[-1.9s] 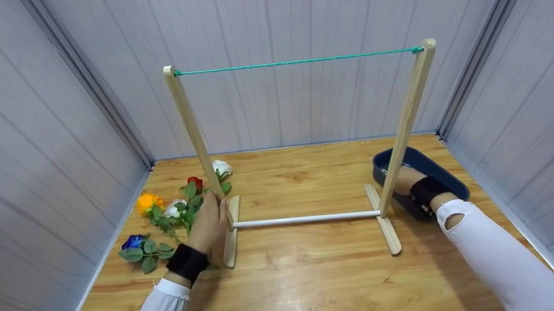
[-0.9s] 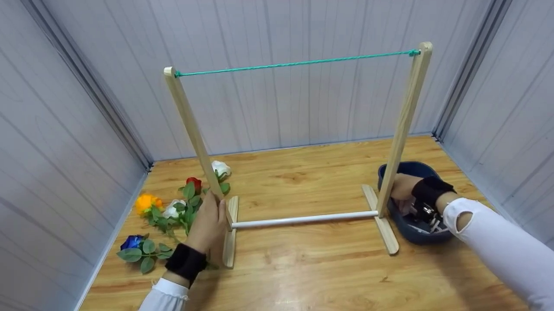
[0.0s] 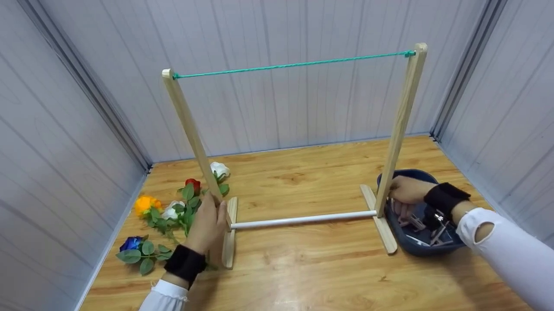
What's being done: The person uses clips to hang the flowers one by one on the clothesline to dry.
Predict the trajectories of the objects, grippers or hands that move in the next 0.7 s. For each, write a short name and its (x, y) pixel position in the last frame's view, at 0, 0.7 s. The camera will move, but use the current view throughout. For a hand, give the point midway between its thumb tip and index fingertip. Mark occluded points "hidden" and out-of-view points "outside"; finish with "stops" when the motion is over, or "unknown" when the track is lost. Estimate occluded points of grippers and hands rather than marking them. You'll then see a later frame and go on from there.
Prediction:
right hand: (382, 196) (410, 191)

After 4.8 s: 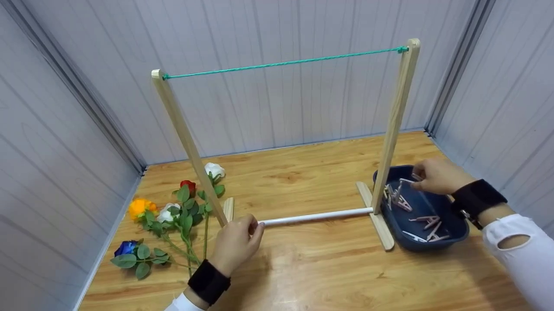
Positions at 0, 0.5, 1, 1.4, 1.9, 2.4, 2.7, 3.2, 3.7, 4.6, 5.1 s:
pale pink clip: (410, 181) (415, 180) (386, 195) (357, 204) (343, 207) (341, 205) (339, 206) (337, 208) (335, 208) (337, 209) (363, 190)
pink clip: (396, 194) (402, 194) (368, 213) (342, 222) (329, 222) (323, 220) (322, 221) (320, 221) (318, 219) (318, 215) (306, 211)
left hand: (257, 226) (278, 224) (312, 227) (332, 222) (335, 223) (329, 225) (327, 228) (322, 231) (318, 228) (318, 225) (304, 223)
right hand: (411, 182) (412, 184) (386, 199) (355, 205) (339, 208) (338, 206) (338, 207) (334, 210) (332, 210) (330, 207) (361, 191)

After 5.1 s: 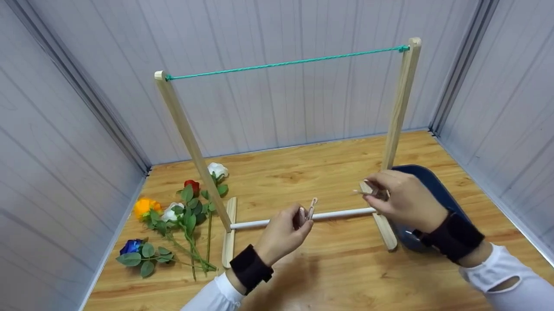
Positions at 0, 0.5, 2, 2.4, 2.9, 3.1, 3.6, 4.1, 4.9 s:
pale pink clip: (365, 190) (406, 187) hidden hidden hidden hidden hidden hidden hidden
pink clip: (308, 211) (296, 212) (304, 222) (314, 227) (320, 237) (320, 237) (319, 235) (327, 237) (331, 241)
left hand: (306, 222) (292, 224) (294, 228) (303, 231) (309, 236) (308, 235) (289, 241) (234, 249) (194, 252)
right hand: (363, 190) (402, 190) (405, 208) (353, 220) (318, 239) (317, 242) (324, 239) (333, 241) (335, 245)

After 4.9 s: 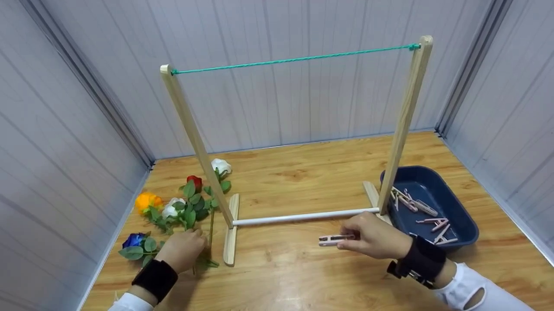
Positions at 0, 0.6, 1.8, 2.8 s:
pink clip: (333, 240) (333, 243) (335, 242) (324, 214)
white rose with leafy stem: (183, 224) (184, 224) (205, 215) (216, 223)
left hand: (196, 247) (196, 244) (200, 200) (216, 188)
right hand: (338, 244) (338, 246) (338, 245) (329, 217)

